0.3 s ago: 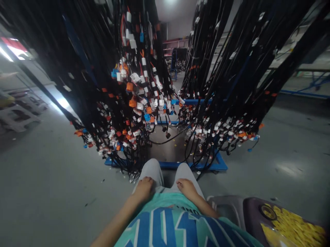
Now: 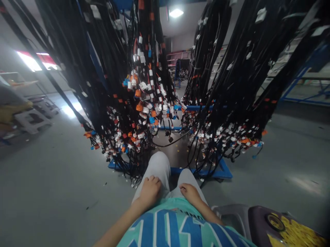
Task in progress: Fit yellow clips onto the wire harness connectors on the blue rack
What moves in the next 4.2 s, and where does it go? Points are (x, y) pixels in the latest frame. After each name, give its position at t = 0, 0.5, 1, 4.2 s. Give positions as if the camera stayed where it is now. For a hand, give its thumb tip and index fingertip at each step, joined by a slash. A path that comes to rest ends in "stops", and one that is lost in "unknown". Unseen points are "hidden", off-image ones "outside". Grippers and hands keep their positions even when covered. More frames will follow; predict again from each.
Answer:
right hand: (183, 190)/(179, 191) (181, 190)/(176, 189) (177, 196)/(172, 195) (173, 190)/(173, 187)

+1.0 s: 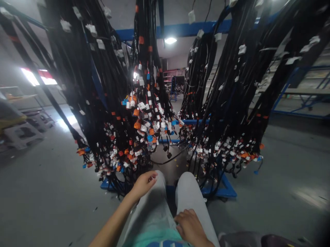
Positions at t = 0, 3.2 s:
left hand: (156, 179)/(159, 176) (166, 170)/(166, 171)
right hand: (180, 228)/(174, 226) (174, 218)/(174, 214)

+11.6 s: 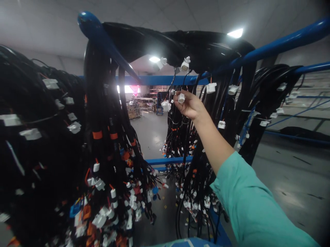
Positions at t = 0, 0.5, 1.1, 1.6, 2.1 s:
white harness connector: (181, 99) (181, 105) (179, 105) hidden hidden
white harness connector: hidden hidden (200, 102) (209, 100) (205, 97)
white harness connector: (166, 106) (166, 106) (166, 106) (178, 101) (169, 105)
right hand: (180, 89)/(178, 93) (180, 93)/(182, 97) (196, 90)/(194, 99) (211, 85)/(202, 98) (209, 84)/(198, 93)

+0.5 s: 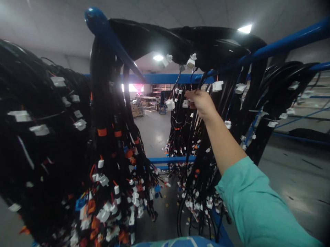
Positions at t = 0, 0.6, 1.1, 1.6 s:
white harness connector: hidden (205, 101) (215, 99) (210, 96)
white harness connector: (170, 104) (170, 104) (182, 99) (173, 103)
right hand: (185, 91)/(186, 95) (201, 88)/(199, 97) (218, 83)/(207, 97) (216, 82)/(203, 92)

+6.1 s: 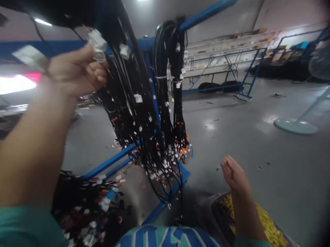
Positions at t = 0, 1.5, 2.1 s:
white harness connector: (98, 47) (94, 72) (93, 70)
left hand: (90, 43)/(100, 50) (94, 68)/(95, 74) (93, 66)/(90, 74)
right hand: (227, 155)/(226, 156) (95, 73)/(97, 74) (87, 72)/(100, 67)

